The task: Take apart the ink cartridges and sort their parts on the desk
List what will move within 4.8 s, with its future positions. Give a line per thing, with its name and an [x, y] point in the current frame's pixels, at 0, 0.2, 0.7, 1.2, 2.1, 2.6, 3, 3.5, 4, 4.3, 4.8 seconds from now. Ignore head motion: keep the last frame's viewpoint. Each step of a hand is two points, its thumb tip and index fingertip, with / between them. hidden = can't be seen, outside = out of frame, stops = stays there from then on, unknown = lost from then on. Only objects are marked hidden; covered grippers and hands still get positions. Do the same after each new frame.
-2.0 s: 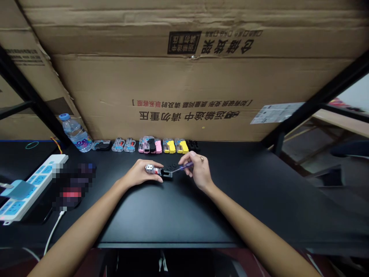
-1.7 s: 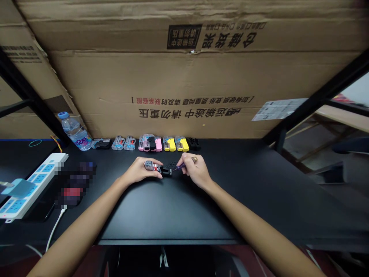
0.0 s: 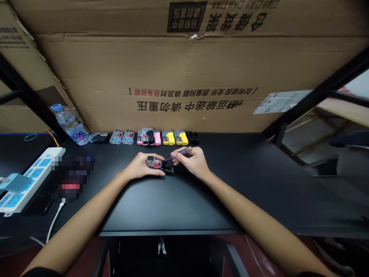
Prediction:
purple-handled screwdriver: [180, 154] [183, 151] [185, 153] [179, 157] [180, 156] [174, 160] [191, 147] [173, 161] [174, 160] [175, 160] [177, 161]
clear cartridge body with red insert: [153, 162] [154, 161] [149, 159] [152, 160] [152, 159] [143, 147] [144, 149] [156, 155] [156, 157] [155, 155] [159, 159]
black cartridge shell: [167, 168] [168, 167] [163, 163] [163, 158] [163, 158] [156, 148] [158, 151] [164, 159] [165, 159] [164, 159] [169, 159]
left hand: [165, 174]/[164, 160] [165, 174]/[165, 158] [160, 168]/[160, 158] [161, 162]/[164, 156] [162, 166]/[163, 155] [154, 153]/[147, 141] [157, 157]/[149, 150] [162, 165]/[159, 156] [160, 163]/[160, 157] [158, 162]/[159, 157] [160, 164]/[163, 157]
right hand: [171, 152]/[171, 155] [174, 149]/[176, 152] [178, 146]/[177, 154] [172, 155]/[170, 158] [173, 152]/[173, 158] [165, 160]/[163, 162] [185, 141]/[182, 149] [168, 161]/[167, 161] [169, 161]/[168, 161] [168, 160]/[167, 160] [169, 158]/[168, 159]

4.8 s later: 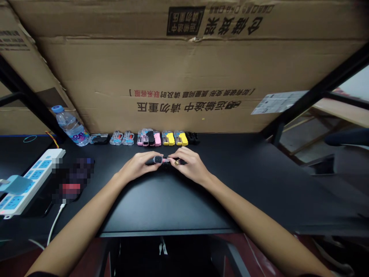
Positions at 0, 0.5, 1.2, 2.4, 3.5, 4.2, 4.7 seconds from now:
purple-handled screwdriver: [177, 162] [182, 155] [212, 137] [206, 137] [186, 151] [178, 162] [177, 165]
clear cartridge body with red insert: [160, 160] [154, 153] [146, 159] hidden [111, 154] stops
black cartridge shell: [169, 160] [169, 155] [204, 138] [197, 138] stops
clear cartridge body with red insert: [145, 136] [145, 136] [145, 136] [145, 136] [141, 135] [159, 156] [155, 159]
black cartridge shell: [151, 138] [151, 138] [151, 138] [151, 138] [146, 132] [166, 154] [163, 165]
left hand: [161, 165]/[164, 158] [156, 158]/[157, 153] [149, 160]/[151, 149] [126, 142]/[125, 137] [140, 137]/[143, 125] [161, 159]/[166, 149] [158, 173]/[158, 150]
right hand: [170, 159]/[168, 160] [175, 154]/[174, 155] [205, 136]/[206, 138] [201, 136]/[199, 134] [179, 151]/[176, 147] [166, 160]/[162, 150] [169, 169]/[169, 163]

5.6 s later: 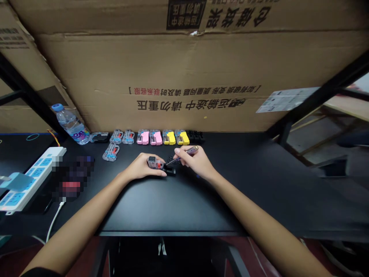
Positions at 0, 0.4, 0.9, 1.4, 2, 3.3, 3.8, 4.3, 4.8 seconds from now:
purple-handled screwdriver: [183, 155] [186, 159] [186, 159] [191, 154] [191, 158] [184, 163] [182, 162] [184, 157] [189, 154]
clear cartridge body with red insert: [155, 163] [155, 164] [156, 164] [157, 162] [153, 164] [157, 161] [158, 162] [160, 162] [146, 146]
black cartridge shell: [170, 170] [170, 171] [171, 171] [170, 167] [168, 162] [166, 157] [167, 158] [169, 158] [160, 155]
left hand: [167, 176]/[165, 166] [167, 177]/[166, 166] [167, 178]/[167, 167] [167, 174]/[166, 162] [165, 169]/[165, 160] [164, 165]/[167, 153] [165, 164]/[168, 153] [167, 166]/[168, 153] [157, 149]/[149, 142]
right hand: [173, 149]/[175, 160] [177, 157]/[175, 163] [173, 155]/[172, 165] [180, 144]/[178, 156] [178, 150]/[175, 163] [173, 161]/[169, 163] [171, 159]/[170, 164] [174, 150]/[173, 161] [181, 145]/[177, 156]

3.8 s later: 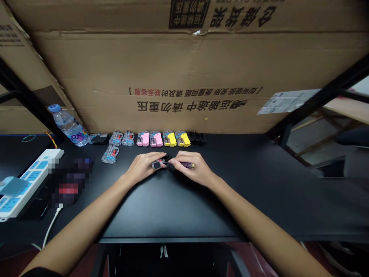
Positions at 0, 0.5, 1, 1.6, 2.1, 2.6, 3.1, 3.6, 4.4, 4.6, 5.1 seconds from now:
purple-handled screwdriver: [183, 165] [185, 159] [191, 156] [183, 161] stops
clear cartridge body with red insert: [159, 164] [160, 164] [146, 148] [162, 153] [160, 152] [163, 155] [163, 154] [162, 154] [159, 149] stops
left hand: [165, 166]/[168, 154] [167, 168]/[169, 155] [157, 150]/[150, 143] [163, 159]/[164, 152] [163, 158]/[165, 154] [163, 159]/[166, 157] [162, 159]/[166, 155] [161, 158]/[163, 154] [161, 155]/[161, 149] stops
right hand: [172, 161]/[171, 166] [175, 152]/[174, 163] [183, 147]/[178, 158] [169, 164]/[170, 162] [172, 160]/[170, 159] [172, 158]/[174, 163] [173, 157]/[174, 163] [172, 158]/[171, 160] [169, 162]/[167, 159] [170, 163]/[167, 159] [172, 160]/[168, 158]

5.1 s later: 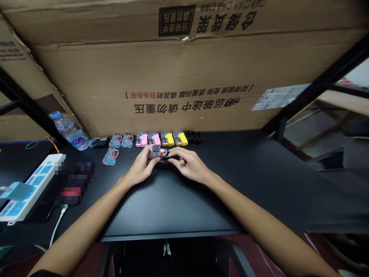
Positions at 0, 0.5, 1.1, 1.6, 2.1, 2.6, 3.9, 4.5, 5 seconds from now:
purple-handled screwdriver: [181, 162] [182, 163] [181, 162] [183, 162] [220, 136] [215, 140] [178, 163] [184, 159] [191, 153]
clear cartridge body with red insert: [158, 152] [159, 155] [164, 162] [161, 161] [147, 152] [139, 160] hidden hidden [123, 154]
black cartridge shell: [165, 158] [169, 158] [170, 158] [170, 159] [207, 136] [206, 137] [200, 136] stops
pink and clear cartridge: [142, 140] [142, 140] [142, 140] [142, 140] [142, 140] [142, 140] [142, 140] [145, 152] [148, 157]
left hand: [159, 158]/[159, 151] [157, 161]/[158, 152] [158, 165]/[161, 161] [156, 163]/[158, 158] [150, 158]/[149, 140] [142, 160]/[139, 150] [140, 155]/[146, 147] [149, 159]/[148, 151] [152, 164]/[151, 154]
right hand: [170, 160]/[166, 158] [170, 162]/[166, 159] [169, 159]/[164, 158] [170, 157]/[165, 155] [214, 133]/[214, 134] [203, 141]/[206, 135] [169, 165]/[165, 163] [175, 159]/[169, 158] [184, 151]/[174, 150]

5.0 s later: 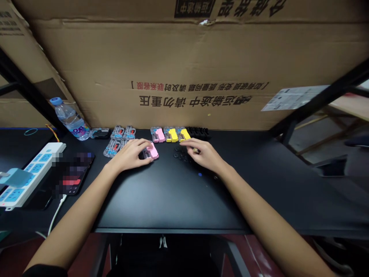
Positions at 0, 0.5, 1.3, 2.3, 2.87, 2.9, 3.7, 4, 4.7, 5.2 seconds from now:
purple-handled screwdriver: [195, 150] [190, 157] [186, 160] [189, 164] [191, 164] [191, 164] [195, 156] [192, 160] [190, 163] [190, 163]
pink and clear cartridge: [151, 152] [159, 155] [162, 161] [163, 163] [162, 164] [162, 164] [163, 161] stops
left hand: [154, 159]/[153, 149] [160, 160]/[162, 153] [164, 171]/[163, 154] [166, 177]/[166, 165] [166, 178]/[167, 166] [166, 178]/[167, 166] [169, 173]/[168, 162] [167, 168]/[168, 158] stops
right hand: [188, 148]/[177, 146] [175, 158]/[168, 148] [173, 160]/[169, 150] [184, 159]/[176, 167] [186, 161]/[177, 169] [186, 162]/[177, 169] [188, 144]/[180, 157] [182, 151]/[177, 164] [177, 161]/[172, 167] [177, 161]/[174, 168]

